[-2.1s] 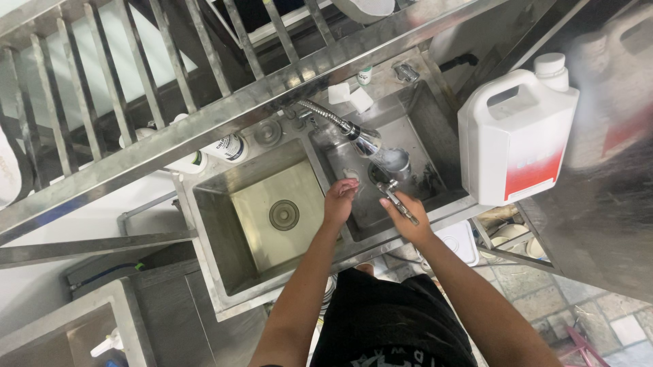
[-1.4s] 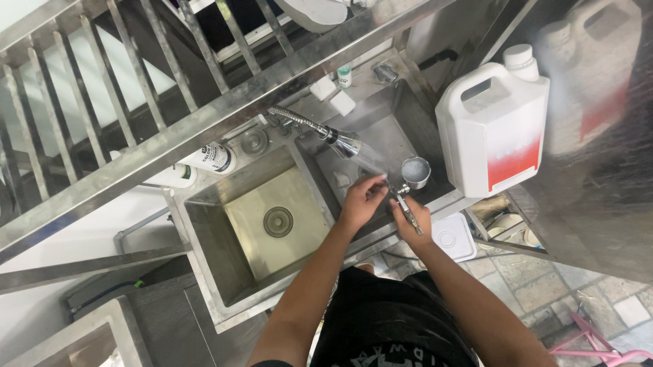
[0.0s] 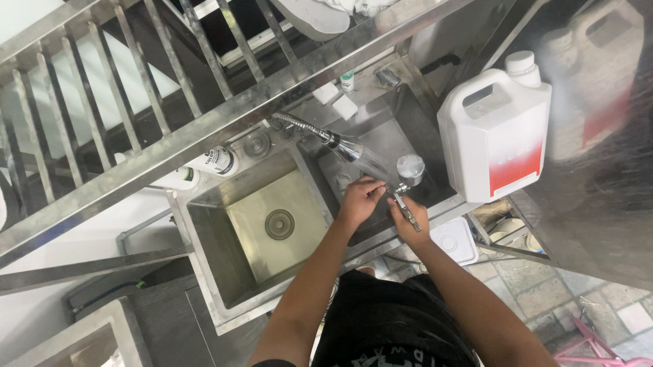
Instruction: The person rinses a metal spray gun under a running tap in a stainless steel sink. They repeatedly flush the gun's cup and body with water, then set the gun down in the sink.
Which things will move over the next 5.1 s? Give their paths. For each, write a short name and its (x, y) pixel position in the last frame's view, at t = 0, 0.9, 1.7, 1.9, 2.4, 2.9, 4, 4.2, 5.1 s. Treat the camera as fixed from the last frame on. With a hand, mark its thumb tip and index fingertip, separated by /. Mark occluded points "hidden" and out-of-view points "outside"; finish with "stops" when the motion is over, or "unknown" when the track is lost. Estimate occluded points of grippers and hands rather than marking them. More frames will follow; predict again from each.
metal spray gun with cup: (402, 191) (396, 188) (418, 186) (404, 197) (377, 183) (377, 185) (378, 185) (381, 185) (402, 188)
left hand: (384, 188)/(384, 181) (382, 186)/(381, 177) (377, 200)/(374, 183) (371, 192)/(369, 179) (360, 186)/(363, 179) (358, 188)/(360, 182) (357, 190)/(359, 183) (358, 190)/(359, 183) (386, 189)/(384, 181)
right hand: (390, 203)/(394, 207) (385, 199)/(391, 202) (417, 210)/(420, 207) (393, 210)/(402, 207) (370, 199)/(372, 192) (370, 200)/(373, 196) (370, 200)/(373, 196) (374, 201)/(380, 202) (392, 200)/(395, 204)

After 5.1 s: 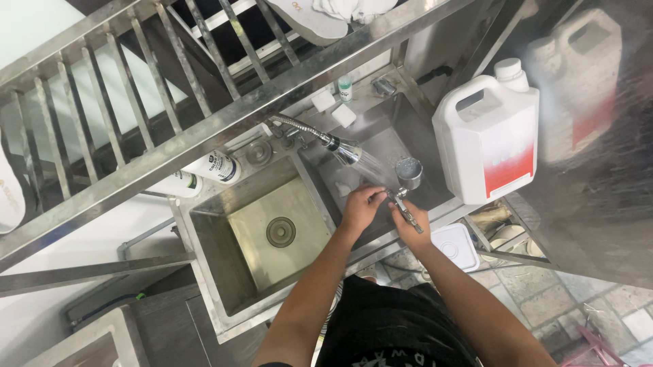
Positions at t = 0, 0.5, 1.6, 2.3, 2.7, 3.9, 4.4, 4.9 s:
metal spray gun with cup: (401, 194) (399, 193) (399, 192) (416, 193) (414, 198) (383, 165) (377, 196) (376, 192)
left hand: (385, 194)/(384, 187) (383, 193)/(382, 186) (383, 192)/(382, 186) (380, 204)/(376, 193) (380, 207)/(378, 198) (369, 210)/(369, 203) (361, 199)/(358, 186) (357, 196)/(358, 187)
right hand: (391, 206)/(394, 210) (390, 206)/(392, 208) (390, 206)/(391, 205) (399, 187)/(398, 203) (397, 197)/(395, 211) (364, 169)/(364, 167) (372, 211)/(379, 213) (371, 209)/(374, 205)

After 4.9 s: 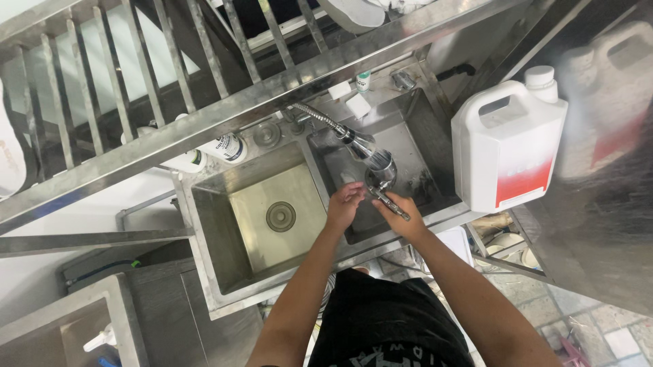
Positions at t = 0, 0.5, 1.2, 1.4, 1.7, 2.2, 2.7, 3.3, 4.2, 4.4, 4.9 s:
metal spray gun with cup: (382, 188) (381, 188) (384, 189) (398, 195) (412, 205) (408, 205) (405, 203) stops
left hand: (361, 189)/(364, 180) (359, 190)/(361, 181) (360, 192)/(362, 183) (369, 195)/(369, 186) (387, 197)/(388, 189) stops
right hand: (374, 204)/(377, 200) (373, 203)/(377, 201) (375, 203)/(379, 204) (387, 208)/(394, 212) (399, 215)/(403, 220) (396, 215)/(400, 219) (394, 214)/(397, 215) (393, 214)/(398, 218) (393, 212)/(395, 212) stops

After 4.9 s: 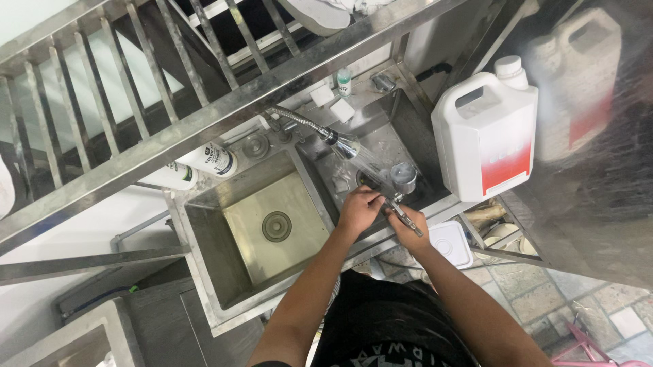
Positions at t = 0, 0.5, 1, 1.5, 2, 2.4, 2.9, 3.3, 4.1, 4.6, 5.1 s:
metal spray gun with cup: (397, 199) (398, 198) (399, 197) (406, 197) (424, 195) (411, 200) (375, 186) (375, 188) (375, 190) (376, 190) (401, 201)
left hand: (383, 198)/(380, 193) (384, 197)/(381, 192) (385, 198)/(381, 193) (392, 208)/(389, 198) (424, 227)/(421, 210) (405, 222)/(403, 213) (366, 190)/(361, 179) (365, 193)/(359, 180) (366, 196)/(359, 183) (368, 197)/(359, 183) (395, 210)/(377, 188)
right hand: (389, 213)/(387, 213) (392, 214)/(390, 210) (393, 214)/(392, 211) (397, 209)/(399, 211) (416, 207)/(424, 213) (400, 211)/(410, 225) (371, 203)/(374, 201) (371, 205)/(371, 199) (372, 205)/(372, 200) (372, 206)/(375, 203) (389, 217)/(389, 211)

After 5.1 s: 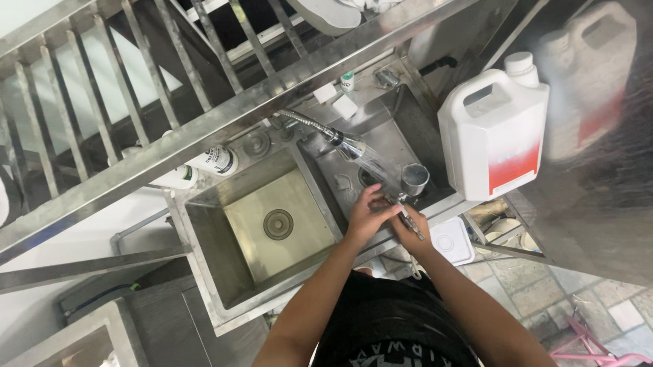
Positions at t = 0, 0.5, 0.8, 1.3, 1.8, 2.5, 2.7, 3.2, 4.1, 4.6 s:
left hand: (398, 207)/(380, 185) (392, 207)/(386, 190) (394, 213)/(388, 198) (394, 214)/(388, 202) (391, 212)/(386, 206) (392, 208)/(386, 202) stops
right hand: (392, 215)/(392, 209) (399, 220)/(402, 222) (398, 222)/(402, 223) (397, 222)/(402, 226) (395, 221)/(398, 222) (396, 217)/(400, 220) (397, 218)/(398, 216) (397, 216)/(400, 217) (398, 214)/(401, 213) (398, 213)/(399, 210)

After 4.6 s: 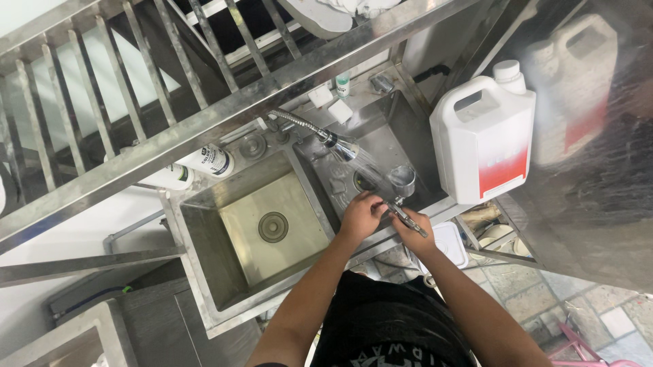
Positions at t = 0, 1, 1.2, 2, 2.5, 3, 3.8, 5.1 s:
metal spray gun with cup: (398, 202) (404, 197) (409, 200) (416, 187) (377, 192) (372, 191) (373, 191) (391, 202)
left hand: (386, 206)/(380, 202) (381, 206)/(376, 193) (379, 210)/(373, 196) (377, 211)/(373, 199) (365, 203)/(360, 191) (360, 198)/(355, 188) (358, 197)/(356, 188) (371, 203)/(365, 184)
right hand: (392, 217)/(393, 214) (389, 206)/(391, 212) (392, 207)/(396, 218) (412, 208)/(414, 200) (372, 208)/(374, 202) (368, 207)/(371, 203) (368, 206)/(371, 205) (384, 218)/(387, 218)

